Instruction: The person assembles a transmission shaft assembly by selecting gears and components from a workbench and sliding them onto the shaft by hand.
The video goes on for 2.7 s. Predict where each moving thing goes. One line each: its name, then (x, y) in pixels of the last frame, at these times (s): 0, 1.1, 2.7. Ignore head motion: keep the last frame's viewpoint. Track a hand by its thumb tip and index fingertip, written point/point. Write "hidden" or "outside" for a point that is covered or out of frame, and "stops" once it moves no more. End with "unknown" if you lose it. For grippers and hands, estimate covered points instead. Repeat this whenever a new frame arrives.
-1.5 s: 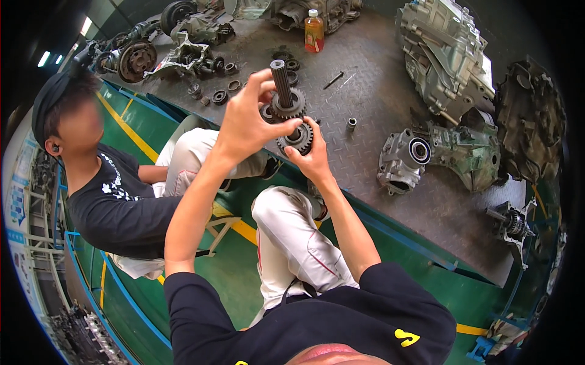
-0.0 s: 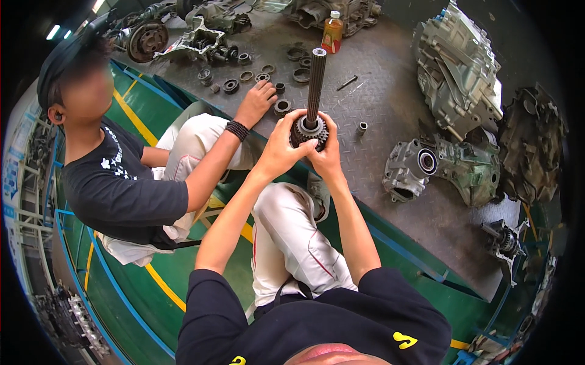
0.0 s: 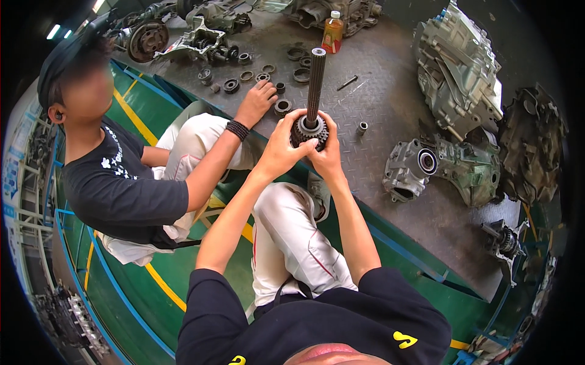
splined transmission shaft with base gear: (314, 96) (315, 103) (346, 136)
large steel gear with toothed hub: (310, 132) (311, 135) (316, 145)
left hand: (313, 144)/(303, 112) (316, 148)/(301, 113) (329, 153)/(310, 124)
right hand: (302, 142)/(319, 112) (298, 148)/(320, 116) (323, 164)/(332, 130)

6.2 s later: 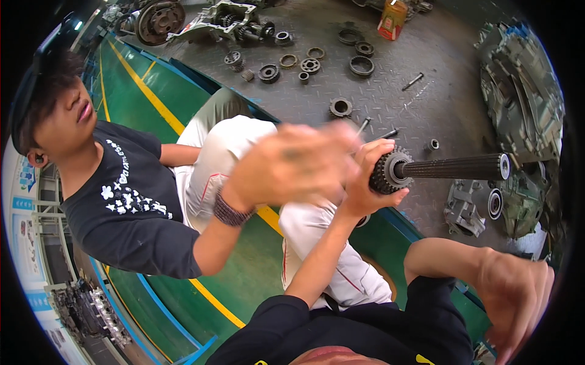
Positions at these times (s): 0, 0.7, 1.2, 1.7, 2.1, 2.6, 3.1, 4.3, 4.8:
splined transmission shaft with base gear: (439, 169) (428, 144) (398, 143) (401, 145) (400, 144) (411, 166) (410, 167) (399, 141) (397, 142)
large steel gear with toothed hub: (390, 172) (391, 163) (383, 158) (384, 160) (383, 152) (387, 138) (402, 188) (382, 153) (380, 154)
left hand: (406, 191)/(392, 147) (402, 177)/(388, 136) (390, 169)/(374, 134) (394, 169)/(375, 135) (393, 162)/(371, 127) (401, 161)/(377, 104) (384, 181)/(364, 129) (389, 172)/(370, 129) (381, 172)/(367, 126)

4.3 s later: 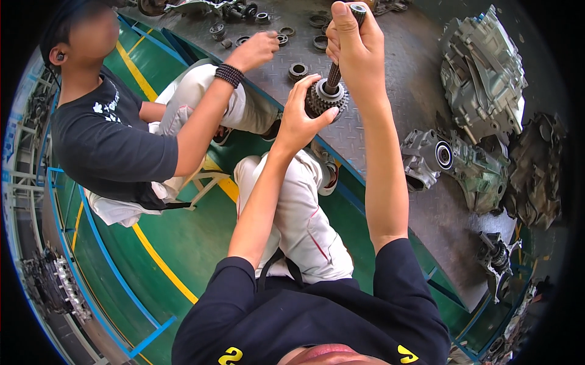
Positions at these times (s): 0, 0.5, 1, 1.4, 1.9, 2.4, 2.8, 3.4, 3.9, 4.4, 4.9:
splined transmission shaft with base gear: (335, 75) (333, 76) (335, 76) (335, 75) (336, 66) (340, 58) (330, 81) (323, 83) stops
large steel gear with toothed hub: (327, 97) (324, 98) (328, 95) (330, 97) (328, 95) (336, 76) (337, 45) stops
left hand: (333, 112)/(318, 78) (326, 111)/(316, 76) (336, 114)/(316, 75) (340, 115)/(321, 77) (339, 114)/(319, 77) (343, 92)/(327, 57) (348, 64)/(331, 26) (345, 61)/(326, 29) stops
right hand: (336, 7)/(335, 21) (335, 11)/(329, 6) (323, 28)/(333, 15) (337, 36)/(335, 24) (336, 41)/(332, 37) (336, 39)/(334, 36) (336, 39)/(338, 19) (325, 92)/(327, 80) (339, 103)/(335, 95) (338, 106)/(334, 93) (338, 86)/(344, 58)

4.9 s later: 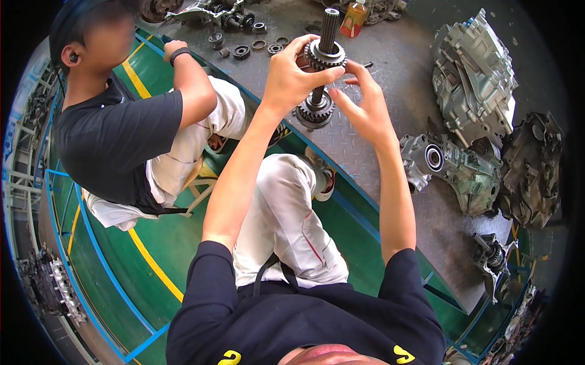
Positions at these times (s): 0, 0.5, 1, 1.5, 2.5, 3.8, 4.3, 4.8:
splined transmission shaft with base gear: (318, 91) (320, 80) (330, 71) (333, 78) (317, 64) (321, 66) stops
large steel gear with toothed hub: (324, 56) (320, 68) (321, 102) stops
left hand: (339, 71)/(321, 39) (336, 85)/(319, 57) (333, 116)/(316, 82) (338, 114)/(321, 84) (259, 65)/(257, 58) (292, 90)/(291, 78) (287, 94)/(289, 84) (286, 93)/(289, 85)
right hand: (330, 93)/(336, 66) (314, 9)/(308, 11) (322, 15)/(315, 18) (338, 13)/(329, 19) (346, 3)/(342, 30) (342, 6)/(336, 30) stops

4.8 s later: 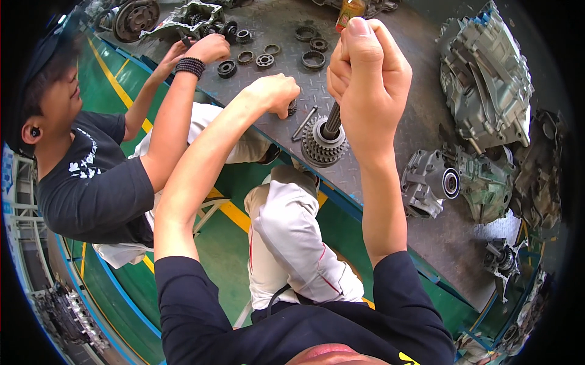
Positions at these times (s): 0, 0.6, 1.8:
left hand: (281, 112)/(284, 102) (281, 113)/(283, 100) (289, 110)/(292, 92)

